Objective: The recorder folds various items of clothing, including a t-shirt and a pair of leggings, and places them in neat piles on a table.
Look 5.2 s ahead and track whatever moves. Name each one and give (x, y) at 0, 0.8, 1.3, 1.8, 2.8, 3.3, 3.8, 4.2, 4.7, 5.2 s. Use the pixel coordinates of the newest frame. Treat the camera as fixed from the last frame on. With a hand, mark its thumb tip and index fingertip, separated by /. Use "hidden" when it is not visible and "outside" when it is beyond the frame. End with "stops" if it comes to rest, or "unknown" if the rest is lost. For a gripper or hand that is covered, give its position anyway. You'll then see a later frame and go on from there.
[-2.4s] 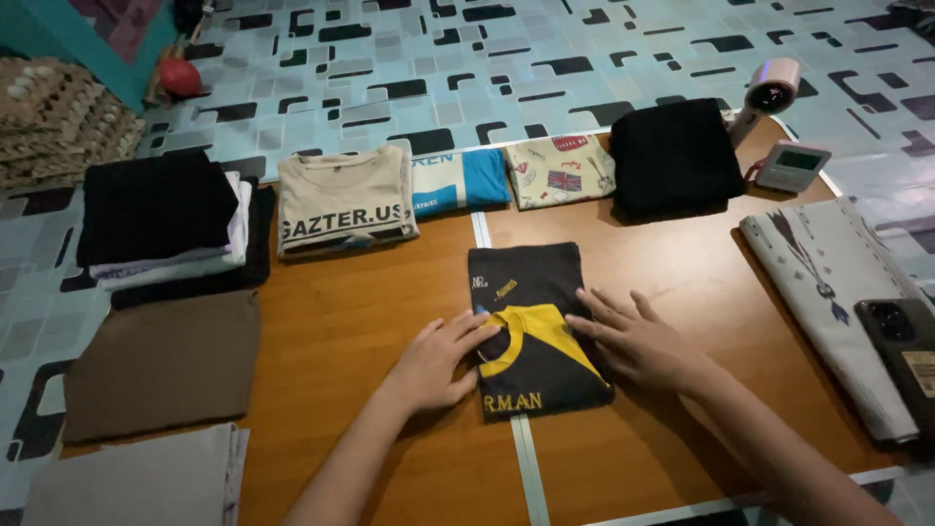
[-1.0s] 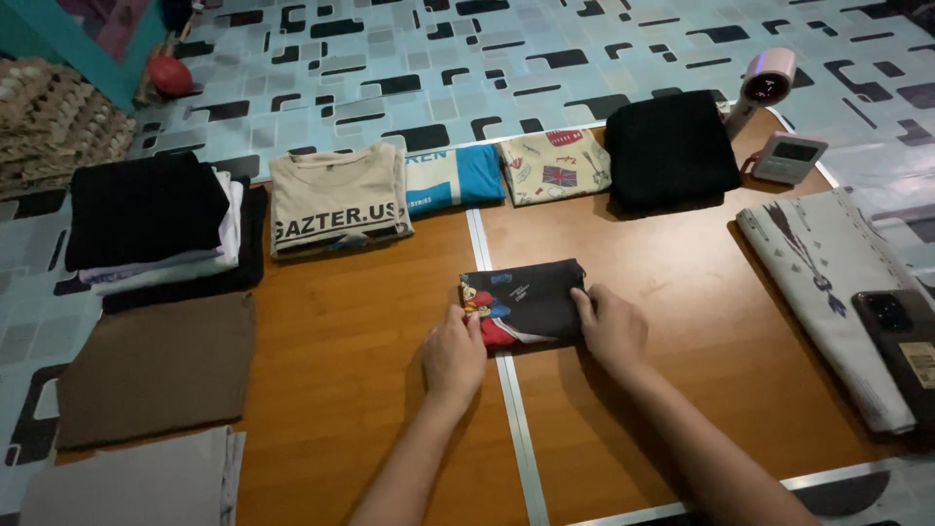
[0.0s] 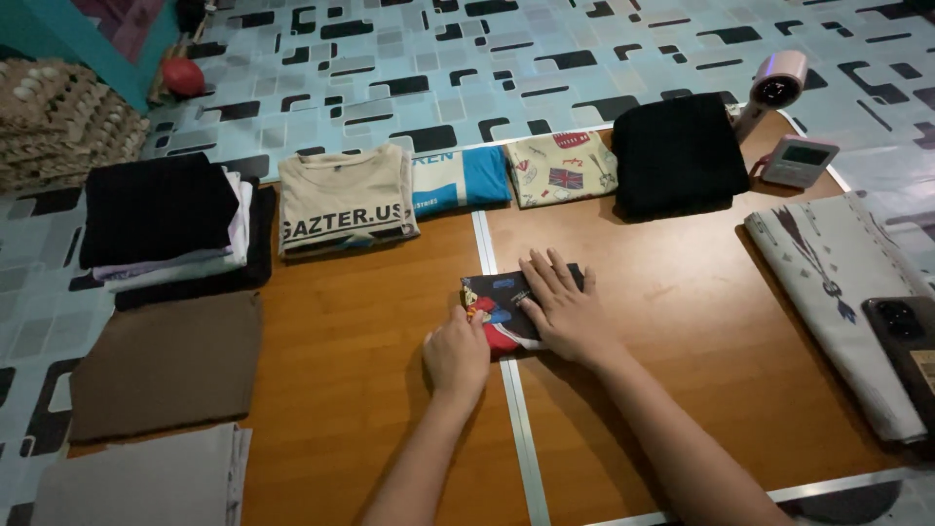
left hand: (480, 312)/(463, 320) (513, 318)/(499, 276) (515, 316)/(493, 273) (507, 312)/(489, 270) (498, 311)/(481, 272) (501, 312)/(475, 273) (501, 313)/(476, 272) (502, 313)/(475, 272) (501, 308)/(474, 269) (470, 227)/(439, 192)
right hand: (526, 304)/(526, 260) (533, 296)/(532, 259) (515, 306)/(521, 260) (526, 300)/(537, 259) (496, 321)/(499, 278) (520, 302)/(539, 256) (521, 307)/(540, 258) (500, 322)/(510, 271) (526, 298)/(546, 252) (607, 210)/(615, 180)

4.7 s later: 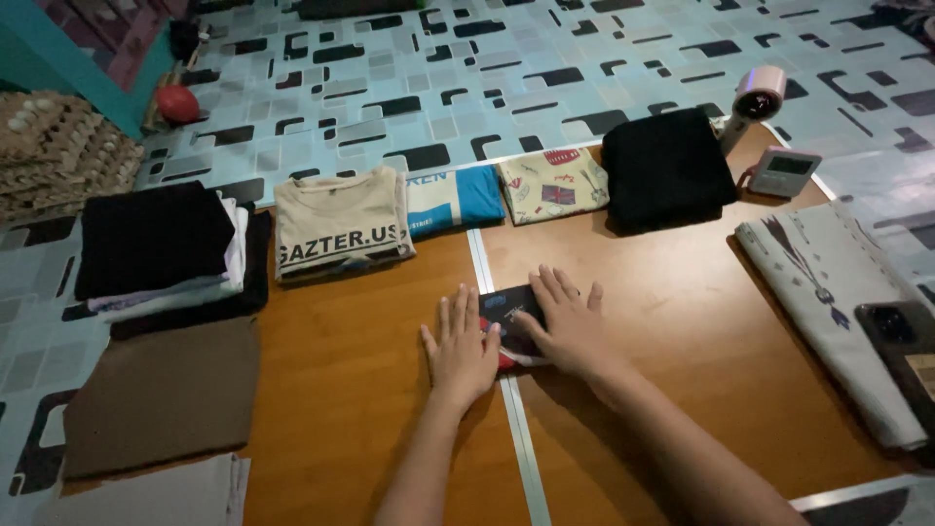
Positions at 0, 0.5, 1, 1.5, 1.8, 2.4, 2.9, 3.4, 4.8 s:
left hand: (497, 325)/(469, 287) (463, 245)/(431, 211) (475, 232)/(454, 199) (473, 242)/(456, 206) (490, 311)/(477, 274) (492, 327)/(489, 290) (489, 328)/(467, 290) (518, 334)/(508, 292) (502, 333)/(484, 288)
right hand: (521, 315)/(539, 268) (599, 224)/(606, 193) (537, 218)/(541, 187) (533, 220)/(542, 188) (501, 308)/(504, 269) (511, 322)/(524, 277) (510, 327)/(515, 280) (519, 318)/(521, 275) (507, 320)/(523, 270)

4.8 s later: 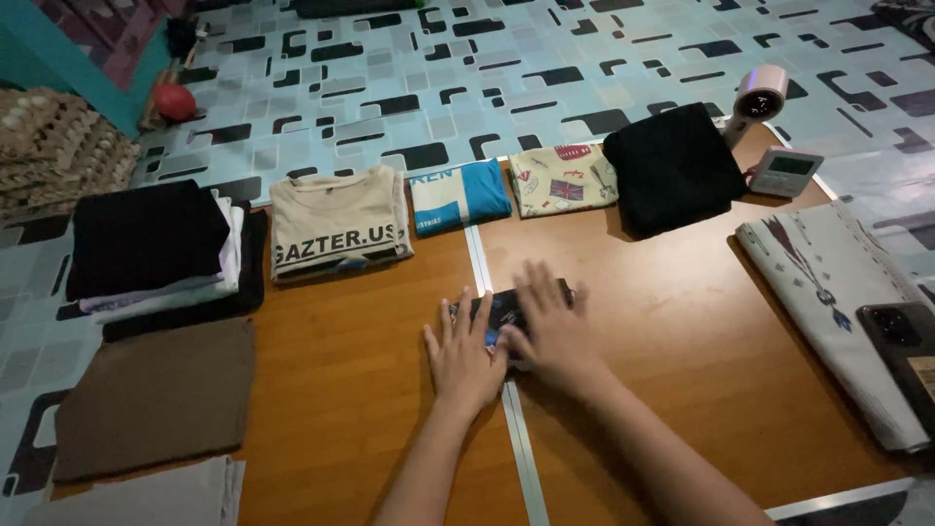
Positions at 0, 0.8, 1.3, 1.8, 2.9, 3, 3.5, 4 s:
left hand: (504, 338)/(486, 292) (487, 330)/(471, 293) (488, 328)/(462, 293) (514, 330)/(502, 294) (463, 311)/(442, 288) (442, 309)/(427, 305) (488, 347)/(458, 352) (491, 347)/(453, 347)
right hand: (509, 325)/(526, 273) (484, 355)/(494, 299) (522, 321)/(527, 277) (520, 324)/(528, 277) (554, 300)/(571, 261) (574, 288)/(593, 264) (551, 323)/(579, 311) (553, 323)/(572, 306)

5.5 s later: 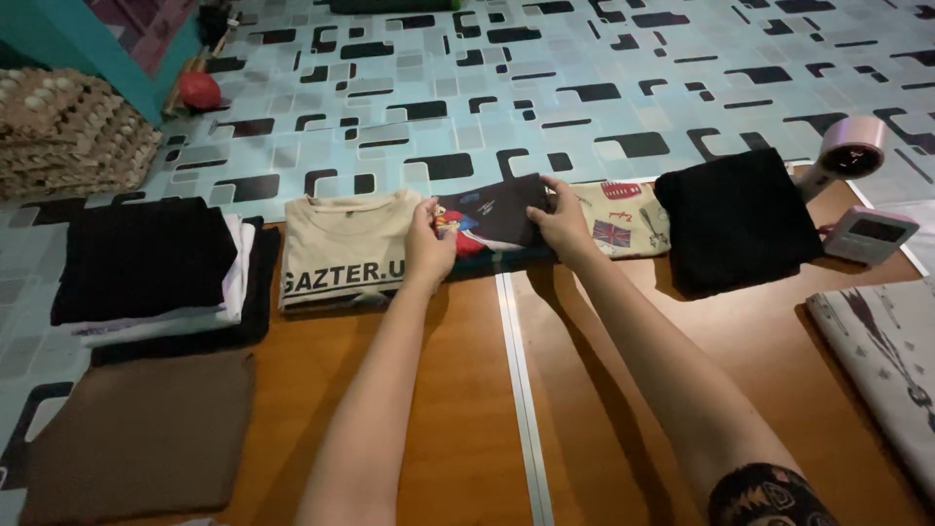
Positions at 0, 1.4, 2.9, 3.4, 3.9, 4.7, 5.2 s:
black cartoon-print t-shirt: (494, 216) (488, 220) outside stops
maroon leggings: hidden hidden hidden hidden hidden outside (561, 516)
left hand: (453, 227)/(435, 199) (478, 223)/(471, 195) unknown
right hand: (527, 210)/(540, 176) (493, 221)/(500, 188) (512, 453)/(517, 395) (511, 449)/(516, 391) outside/(492, 430) (602, 478)/(616, 424) (548, 524)/(543, 460)

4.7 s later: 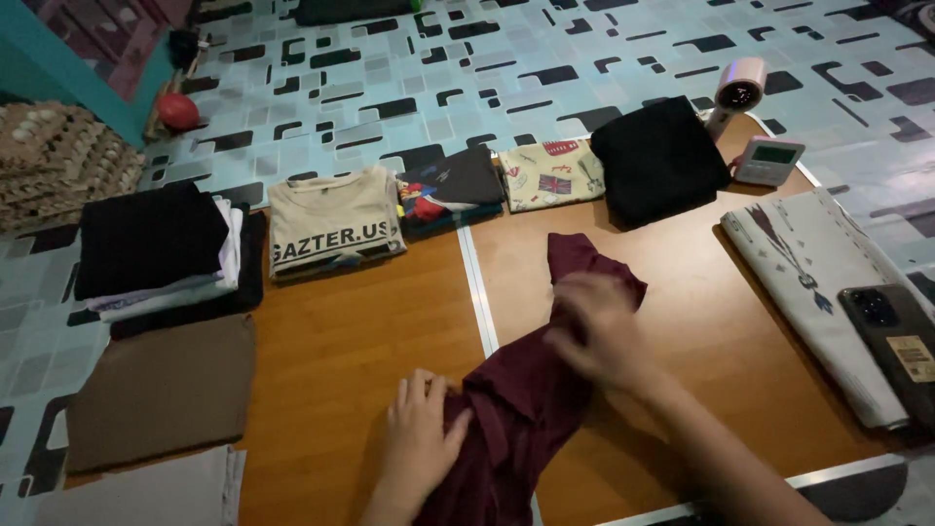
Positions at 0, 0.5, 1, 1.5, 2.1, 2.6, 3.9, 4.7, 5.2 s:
maroon leggings: (526, 387) (527, 373) (453, 318) (423, 249) (412, 431) (409, 426) (442, 417) (469, 376) (470, 378)
left hand: (472, 423)/(453, 390) (486, 419)/(472, 397) (425, 251)/(417, 184) (353, 254)/(338, 157) (256, 411)/(253, 379) (247, 414)/(218, 403) (247, 403)/(246, 383) (392, 351)/(361, 318) (381, 347)/(339, 313)
right hand: (554, 336)/(561, 291) (517, 380)/(510, 335) (503, 392)/(542, 283) (523, 356)/(502, 351) (620, 419)/(587, 373) (601, 297)/(603, 290) (706, 301)/(705, 286) (570, 289)/(579, 254) (635, 274)/(647, 236)

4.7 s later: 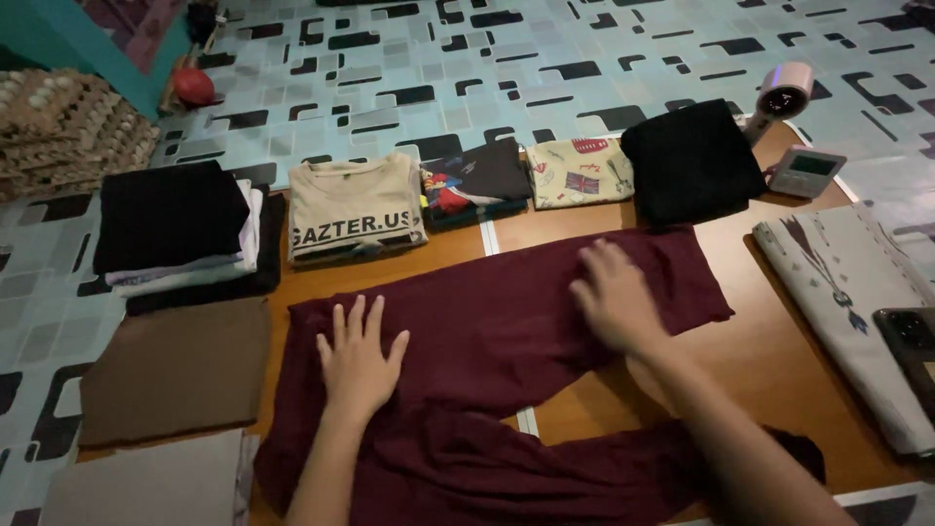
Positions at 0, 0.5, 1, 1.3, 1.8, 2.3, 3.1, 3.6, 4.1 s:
maroon leggings: (475, 365) (475, 367) (475, 371) (479, 362) (481, 364) (480, 363) (480, 363) (486, 359) (482, 344)
left hand: (400, 335)/(370, 300) (389, 331)/(349, 294) (359, 432)/(343, 384) (357, 391)/(334, 354) (339, 472)/(333, 454) (308, 462)/(280, 458) (292, 456)/(300, 444) (149, 480)/(167, 457) (291, 321)/(296, 313)
right hand: (582, 284)/(593, 250) (647, 274)/(662, 236) (722, 453)/(716, 437) (712, 353)/(715, 347) (738, 412)/(745, 404) (768, 340)/(775, 334) (697, 347)/(705, 336) unknown

